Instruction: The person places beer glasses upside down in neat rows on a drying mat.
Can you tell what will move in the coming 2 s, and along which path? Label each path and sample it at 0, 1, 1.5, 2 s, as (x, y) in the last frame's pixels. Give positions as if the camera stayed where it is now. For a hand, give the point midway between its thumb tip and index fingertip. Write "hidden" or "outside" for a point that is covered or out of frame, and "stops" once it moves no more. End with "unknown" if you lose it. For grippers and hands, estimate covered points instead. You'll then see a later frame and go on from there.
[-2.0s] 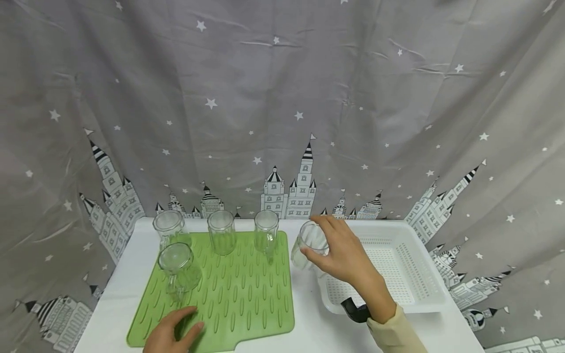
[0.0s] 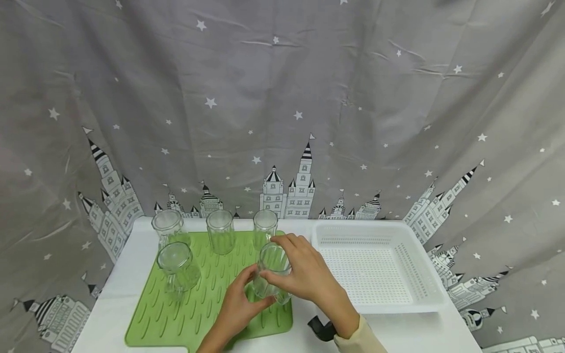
clear glass beer mug: (273, 272) (263, 269) (242, 282) (240, 271)
left hand: (259, 279) (240, 272) (238, 270) (233, 259)
right hand: (256, 256) (274, 248) (277, 251) (279, 252)

